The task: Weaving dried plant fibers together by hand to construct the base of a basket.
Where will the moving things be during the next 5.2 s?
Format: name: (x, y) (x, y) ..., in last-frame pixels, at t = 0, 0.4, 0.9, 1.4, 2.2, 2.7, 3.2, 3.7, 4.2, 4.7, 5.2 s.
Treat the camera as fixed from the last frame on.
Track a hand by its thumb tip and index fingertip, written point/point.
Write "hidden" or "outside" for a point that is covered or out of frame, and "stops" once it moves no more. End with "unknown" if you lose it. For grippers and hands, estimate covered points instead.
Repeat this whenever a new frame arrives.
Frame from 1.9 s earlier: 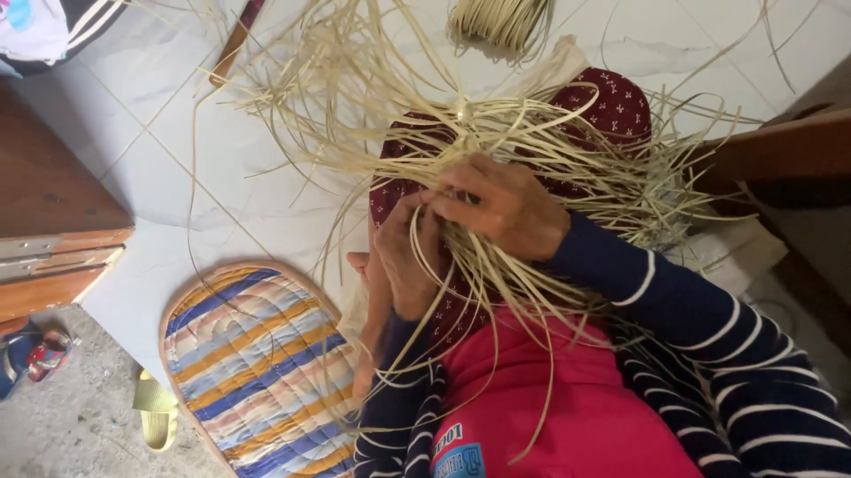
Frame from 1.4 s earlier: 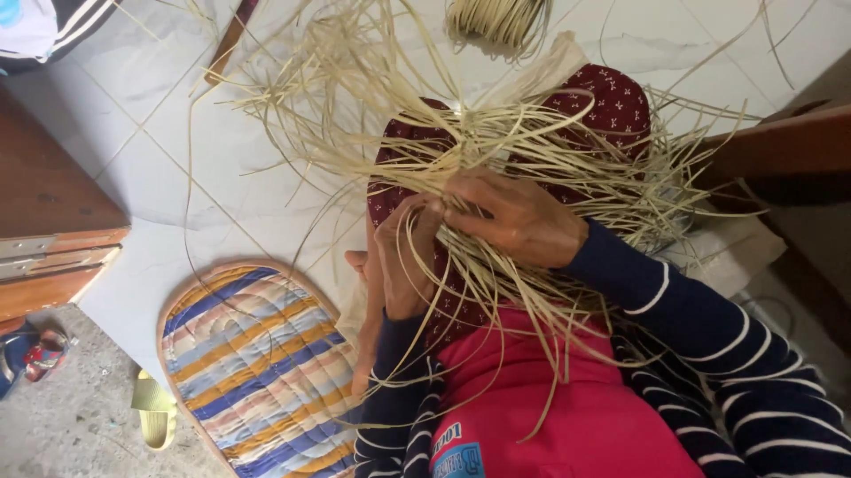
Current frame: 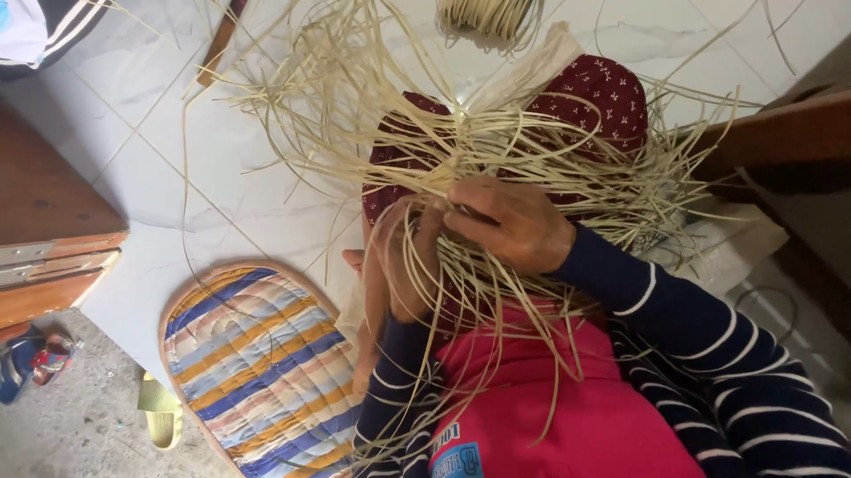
partly woven straw basket base with loose fiber ends: (449, 173) (444, 177) (443, 176) (440, 178) (442, 187) (426, 183) (446, 160) (434, 160) (442, 151) (453, 155) (440, 156)
left hand: (437, 203)/(443, 200) (442, 207)/(449, 203) (434, 206)/(437, 206) (434, 213)/(434, 215) (437, 215)/(427, 197) (170, 133)/(167, 130) (469, 155)/(431, 101) (112, 38)/(40, 59) (408, 141)/(420, 161) (439, 165)/(432, 161) (441, 177)/(429, 169)
right hand: (449, 211)/(444, 208) (447, 194)/(440, 168) (478, 234)/(439, 216) (426, 219)/(428, 217) (460, 256)/(434, 237) (477, 270)/(484, 266) (469, 268)/(479, 272) (476, 273)/(480, 271) (557, 285)/(542, 300) (585, 267)/(540, 249) (459, 179)/(438, 168)

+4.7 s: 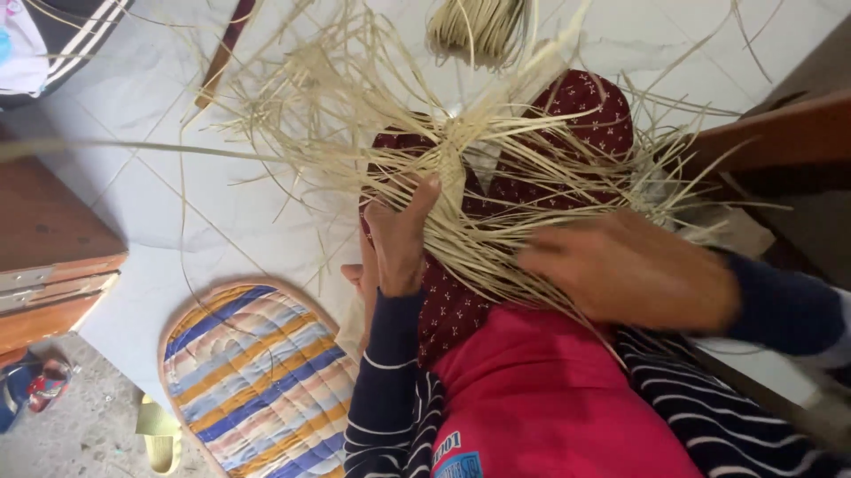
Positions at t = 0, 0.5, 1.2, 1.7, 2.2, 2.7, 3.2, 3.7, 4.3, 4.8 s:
left hand: (432, 182)/(425, 179) (435, 194)/(423, 186) (397, 154)/(428, 161) (432, 258)/(436, 259) (434, 205)/(424, 214) (426, 210)/(424, 209) (433, 212)/(435, 214) (437, 216)/(436, 211) (417, 211)/(429, 209) (427, 217)/(423, 207)
right hand: (577, 278)/(533, 261) (451, 195)/(432, 185) (422, 243)/(437, 163) (441, 230)/(467, 191) (440, 239)/(464, 197) (443, 236)/(468, 190) (462, 194)/(448, 197) (431, 214)/(431, 211) (449, 219)/(435, 221) (445, 230)/(436, 226)

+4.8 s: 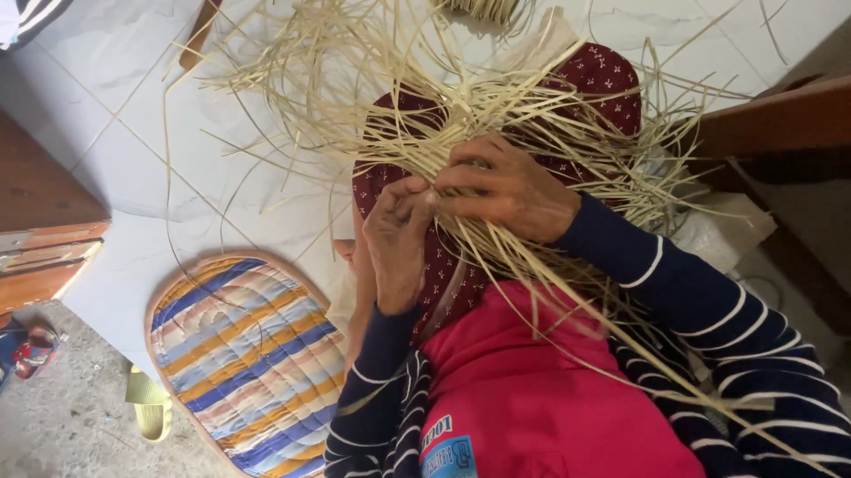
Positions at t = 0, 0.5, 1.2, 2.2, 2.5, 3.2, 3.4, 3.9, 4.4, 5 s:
left hand: (429, 195)/(424, 184) (437, 203)/(436, 197) (438, 200)/(437, 196) (443, 204)/(442, 205) (434, 180)/(436, 180) (422, 168)/(416, 161) (433, 184)/(426, 180) (430, 194)/(428, 186) (428, 188)/(433, 189) (434, 193)/(426, 187)
right hand: (449, 209)/(439, 204) (439, 198)/(439, 191) (441, 193)/(436, 195) (436, 179)/(424, 176) (462, 199)/(437, 186) (437, 192)/(432, 152) (441, 191)/(430, 181) (445, 186)/(428, 178) (448, 214)/(432, 203) (438, 190)/(428, 166)

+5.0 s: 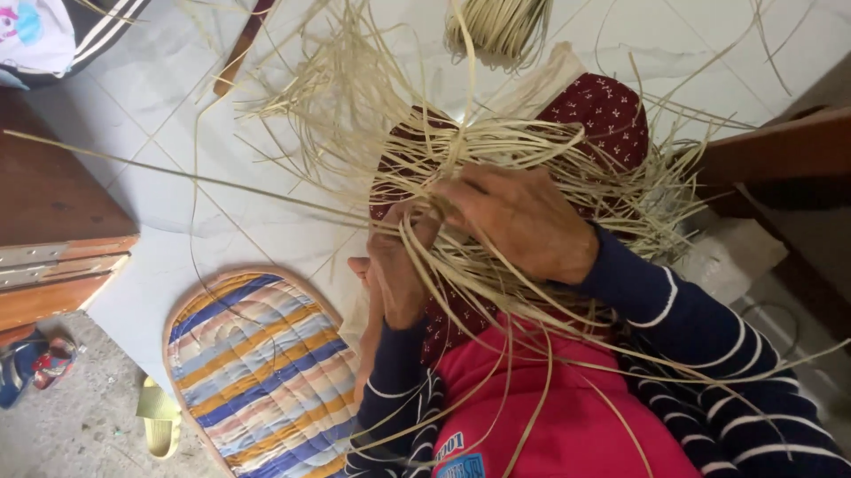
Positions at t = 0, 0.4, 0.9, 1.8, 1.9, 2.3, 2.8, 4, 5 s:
partly woven straw basket base with loose fiber ends: (445, 175) (447, 179) (453, 191) (451, 204) (451, 199) (459, 192) (418, 166) (442, 163) (437, 154)
left hand: (439, 215)/(432, 209) (434, 205)/(431, 200) (436, 217)/(435, 212) (443, 206)/(438, 185) (452, 212)/(448, 173) (496, 187)/(483, 154) (161, 153)/(195, 162) (416, 171)/(416, 173) (442, 163)/(433, 156)
right hand: (444, 213)/(434, 190) (454, 225)/(449, 225) (477, 196)/(479, 191) (465, 291)/(460, 294) (464, 292)/(454, 297) (455, 293)/(460, 295) (517, 294)/(527, 291) (491, 190)/(456, 144) (452, 158)/(430, 152)

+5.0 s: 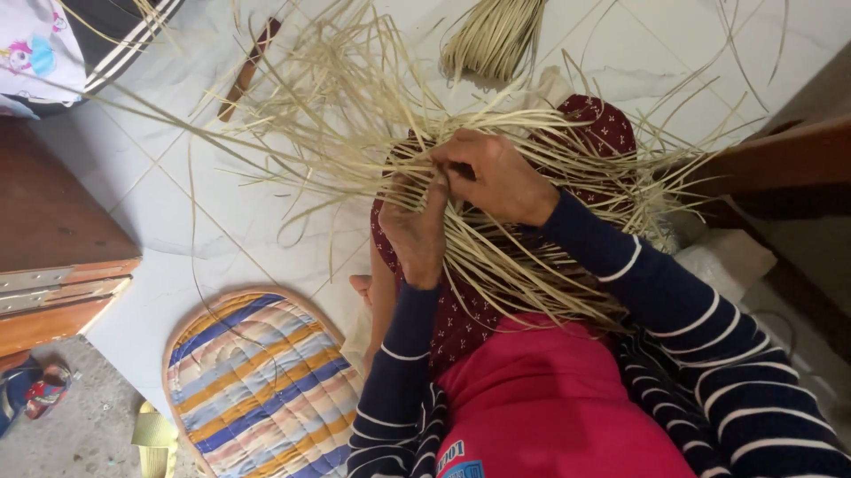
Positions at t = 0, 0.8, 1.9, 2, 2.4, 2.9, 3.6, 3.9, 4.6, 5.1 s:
partly woven straw basket base with loose fiber ends: (439, 166) (434, 162) (445, 171) (443, 133) (454, 178) (454, 180) (447, 187) (450, 187) (441, 171) (440, 172)
left hand: (444, 174)/(435, 168) (444, 162)/(435, 179) (425, 173)/(427, 165) (414, 169)/(421, 168) (407, 198)/(402, 189) (455, 206)/(446, 209) (417, 226)/(426, 229) (435, 221)/(435, 226) (424, 214)/(427, 221) (418, 217)/(423, 220)
right hand: (453, 170)/(432, 165) (444, 175)/(439, 159) (301, 295)/(275, 286) (307, 228)/(273, 202) (452, 230)/(480, 192) (452, 247)/(472, 211) (463, 248)/(475, 219) (469, 245)/(485, 215) (435, 199)/(415, 207) (422, 205)/(428, 201)

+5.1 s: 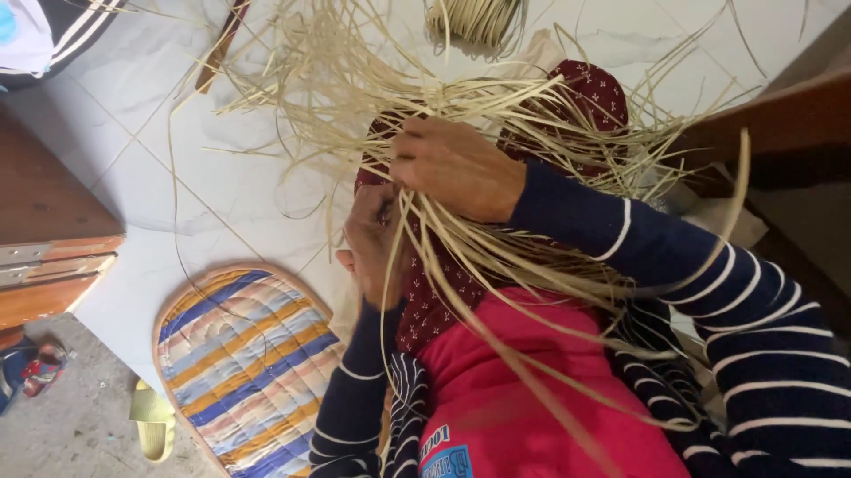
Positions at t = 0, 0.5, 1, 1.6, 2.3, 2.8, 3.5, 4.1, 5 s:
partly woven straw basket base with loose fiber ends: (425, 143) (437, 150) (431, 153) (431, 146) (436, 150) (426, 159) (433, 160) (432, 162) (440, 160)
left hand: (404, 191)/(409, 195) (407, 196)/(415, 196) (410, 197)/(390, 186) (409, 201)/(401, 191) (400, 236)/(395, 231) (420, 207)/(413, 197) (431, 207)/(427, 200) (428, 205)/(430, 210) (402, 212)/(402, 204)
right hand: (408, 180)/(414, 175) (428, 208)/(431, 207) (423, 209)/(425, 210) (422, 210)/(423, 204) (413, 197)/(424, 195) (438, 207)/(422, 205) (427, 209)/(428, 206) (440, 218)/(423, 201) (412, 195)/(439, 195)

